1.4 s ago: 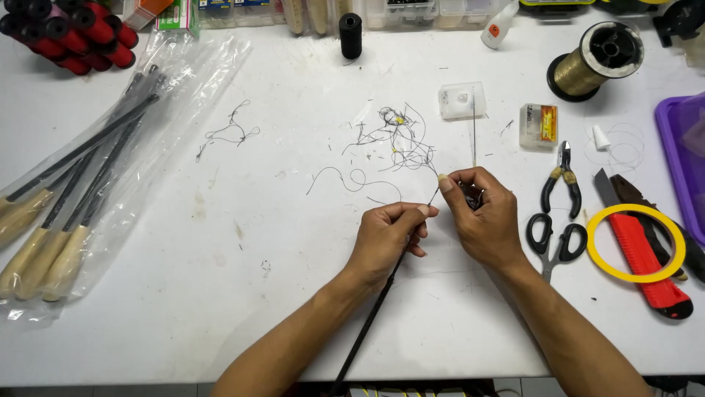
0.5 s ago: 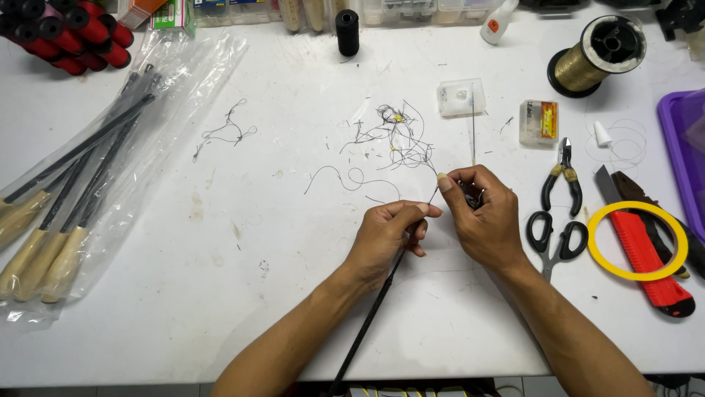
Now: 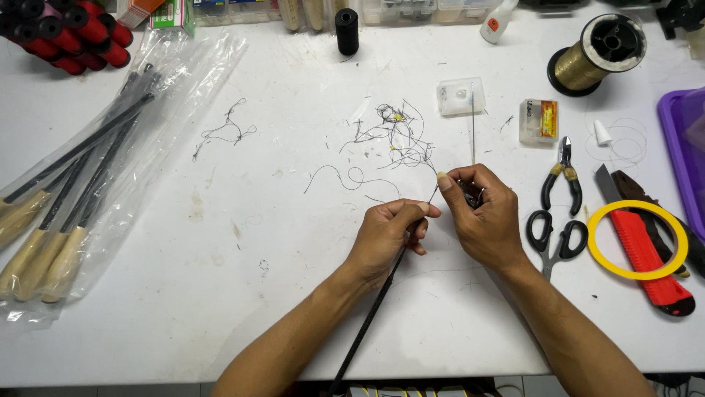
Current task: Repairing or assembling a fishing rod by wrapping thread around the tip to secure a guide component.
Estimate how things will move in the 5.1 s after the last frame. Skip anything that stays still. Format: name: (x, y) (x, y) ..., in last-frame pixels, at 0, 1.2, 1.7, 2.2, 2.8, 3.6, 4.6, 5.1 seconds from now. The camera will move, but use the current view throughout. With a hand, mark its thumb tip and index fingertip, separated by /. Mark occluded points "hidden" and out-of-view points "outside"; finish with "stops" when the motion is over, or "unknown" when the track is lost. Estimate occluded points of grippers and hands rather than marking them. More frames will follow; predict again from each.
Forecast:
black fishing rod with wooden handle: (368, 320) (368, 320) (368, 320) (368, 321) (369, 321) (358, 339) (348, 346) (353, 325)
small dark metal thread snips: (473, 196) (474, 197) (474, 197) (478, 197) (479, 197) (532, 178) (530, 192) (530, 192)
left hand: (427, 206)/(438, 208) (428, 206)/(441, 208) (429, 207)/(439, 207) (427, 211)/(436, 205) (429, 210)/(434, 204) (421, 208)/(429, 215) (414, 213)/(421, 214) (369, 312)/(360, 274)
right hand: (442, 175)/(445, 184) (442, 175)/(445, 184) (444, 176)/(446, 185) (445, 175)/(447, 183) (445, 175)/(445, 180) (530, 191)/(527, 185) (358, 300)/(356, 324) (399, 262)/(383, 284)

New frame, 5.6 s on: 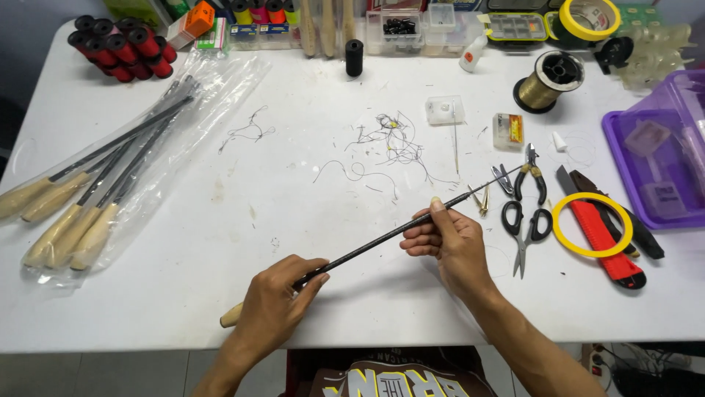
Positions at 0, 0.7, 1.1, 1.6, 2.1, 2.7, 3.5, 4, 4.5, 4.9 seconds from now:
black fishing rod with wooden handle: (369, 246) (327, 239) (331, 243) (344, 239) (343, 238) (346, 238) (345, 236) (350, 236) (334, 258) (342, 279)
left hand: (325, 278)/(326, 266) (271, 275)/(276, 265) (272, 273)/(277, 261) (291, 261)/(293, 250) (293, 259)/(295, 247) (297, 257)/(299, 245) (295, 257)/(297, 244) (290, 262)/(297, 249) (278, 308)/(285, 292) (284, 332)/(292, 312)
right hand: (435, 201)/(414, 222) (499, 275)/(481, 268) (538, 264)/(519, 262) (534, 260)/(516, 261) (533, 265)/(516, 263) (532, 266)/(514, 264) (508, 245)/(493, 244) (487, 219)/(476, 219) (439, 254)/(418, 248) (490, 186)/(468, 183)

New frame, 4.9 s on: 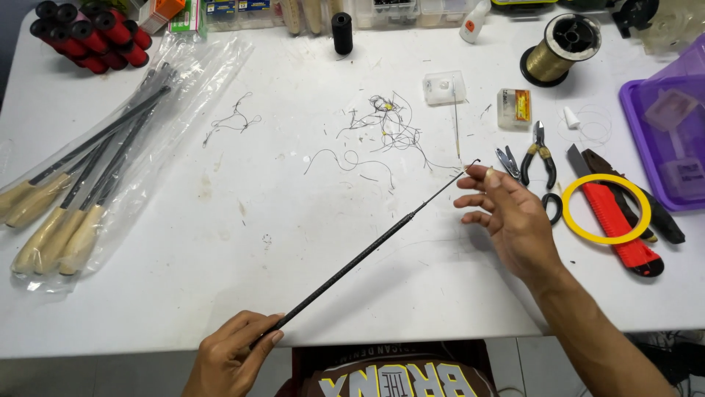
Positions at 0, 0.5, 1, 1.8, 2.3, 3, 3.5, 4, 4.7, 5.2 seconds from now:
black fishing rod with wooden handle: (336, 278) (340, 279) (343, 279) (341, 282) (339, 286) (345, 292) (352, 297) (348, 303) (357, 316) (359, 315)
left hand: (276, 337)/(284, 315) (281, 336)/(288, 314) (284, 336)/(289, 315) (285, 340)/(291, 319) (287, 342)/(291, 324) (295, 351)/(298, 331) (303, 353)/(304, 344) (302, 359)/(300, 354) (314, 378)/(315, 360) (317, 381)/(316, 358)
right hand: (492, 175)/(468, 171) (459, 180)/(457, 195) (439, 199)/(430, 213) (454, 187)/(433, 193) (426, 209)/(421, 223) (449, 201)/(455, 192) (477, 176)/(473, 163) (470, 166)/(458, 181) (481, 157)/(478, 175) (483, 162)/(480, 179)

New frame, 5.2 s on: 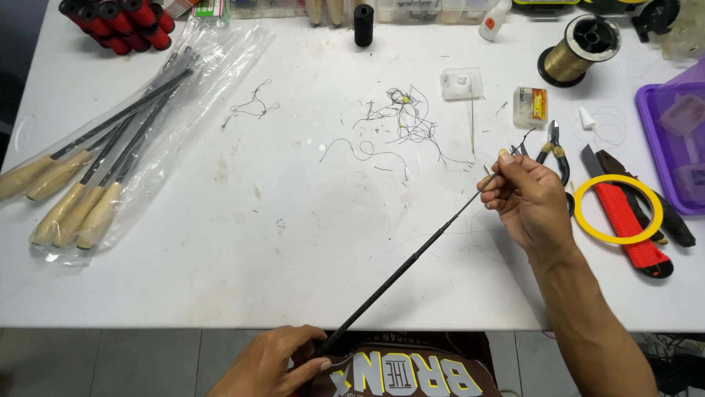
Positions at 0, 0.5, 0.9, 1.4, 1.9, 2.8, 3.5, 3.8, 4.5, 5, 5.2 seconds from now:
black fishing rod with wooden handle: (371, 300) (377, 310) (389, 320) (382, 313) (371, 312) (336, 296) (333, 292) (333, 291) (337, 292) (343, 294) (345, 297)
short piece of thin clear line: hidden hidden hidden hidden hidden (451, 163) (448, 138) (447, 147) hidden hidden hidden
left hand: (327, 362)/(325, 341) (388, 208)/(412, 223) (443, 184)/(471, 214) (451, 190)/(463, 214) (441, 194)/(443, 207) (373, 167)/(382, 168) (365, 164)/(375, 166) (365, 164)/(377, 169) (372, 164)/(383, 172) (385, 169)/(393, 171) (391, 170)/(399, 172)
right hand: (501, 155)/(497, 172) (494, 159)/(485, 172) (500, 163)/(490, 176) (477, 162)/(470, 177) (458, 165)/(447, 180) (452, 161)/(456, 161) (479, 132)/(479, 137) (483, 143)/(484, 135) (522, 164)/(517, 153) (484, 160)/(467, 149) (496, 151)/(467, 141)

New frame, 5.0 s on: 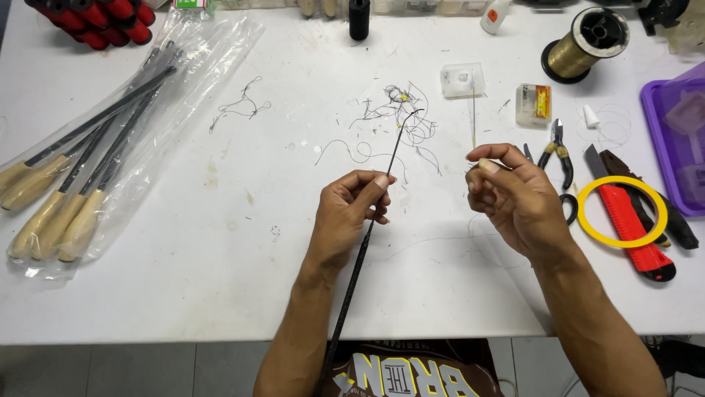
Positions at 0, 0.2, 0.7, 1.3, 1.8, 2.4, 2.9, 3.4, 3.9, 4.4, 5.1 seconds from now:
black fishing rod with wooden handle: (344, 312) (346, 315) (347, 311) (348, 313) (360, 319) (364, 320) (369, 321) (369, 327) (448, 223) (427, 262) (429, 267)
short piece of thin clear line: hidden hidden hidden hidden (459, 163) (456, 181) (453, 194) (456, 206) (459, 217) (465, 220) (466, 223)
left hand: (386, 179)/(394, 179) (393, 180)/(400, 181) (388, 179)/(397, 179) (389, 186)/(403, 187) (414, 201)/(425, 189) (426, 198)/(432, 194) (436, 205)/(440, 200) (442, 216)/(450, 212) (449, 232)/(444, 205) (451, 233)/(454, 204) (454, 236)/(461, 209)
right hand: (490, 168)/(472, 155) (503, 159)/(472, 147) (485, 179)/(489, 122) (484, 186)/(474, 180) (482, 176)/(472, 176) (475, 179)/(471, 181) (469, 199)/(470, 196) (470, 212)/(476, 212) (469, 223)/(475, 224) (478, 225)/(481, 234) (476, 227)/(478, 236)

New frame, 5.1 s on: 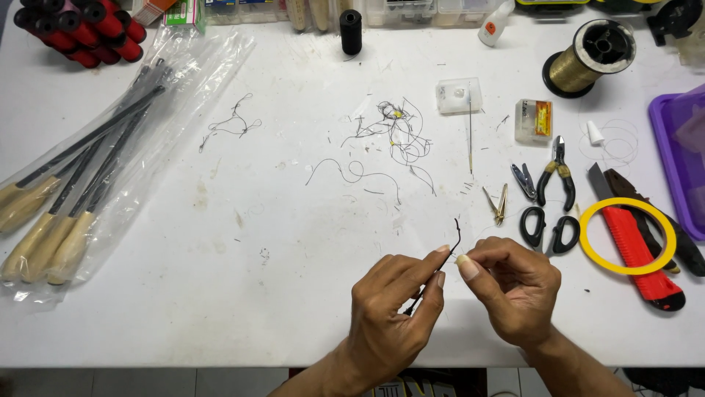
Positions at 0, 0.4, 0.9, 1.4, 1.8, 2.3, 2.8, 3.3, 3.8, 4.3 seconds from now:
black fishing rod with wooden handle: (411, 309) (365, 367) (371, 359) (372, 364) (375, 367) (376, 367) (369, 370) (365, 374) (471, 246) (468, 249)
left hand: (438, 275)/(445, 249) (434, 274)/(445, 249) (430, 275)/(448, 257) (435, 280)/(453, 264) (445, 284)/(458, 265) (451, 259)/(457, 265) (444, 256)/(450, 265) (447, 256)/(450, 265) (454, 260)/(454, 265) (451, 263)/(450, 266)
right hand: (464, 262)/(467, 272) (474, 268)/(478, 221) (476, 264)/(453, 230) (470, 263)/(456, 251) (464, 262)/(462, 251) (462, 257)/(463, 249) (476, 258)/(466, 249) (475, 264)/(478, 269) (478, 266)/(477, 271) (475, 262)/(480, 275)

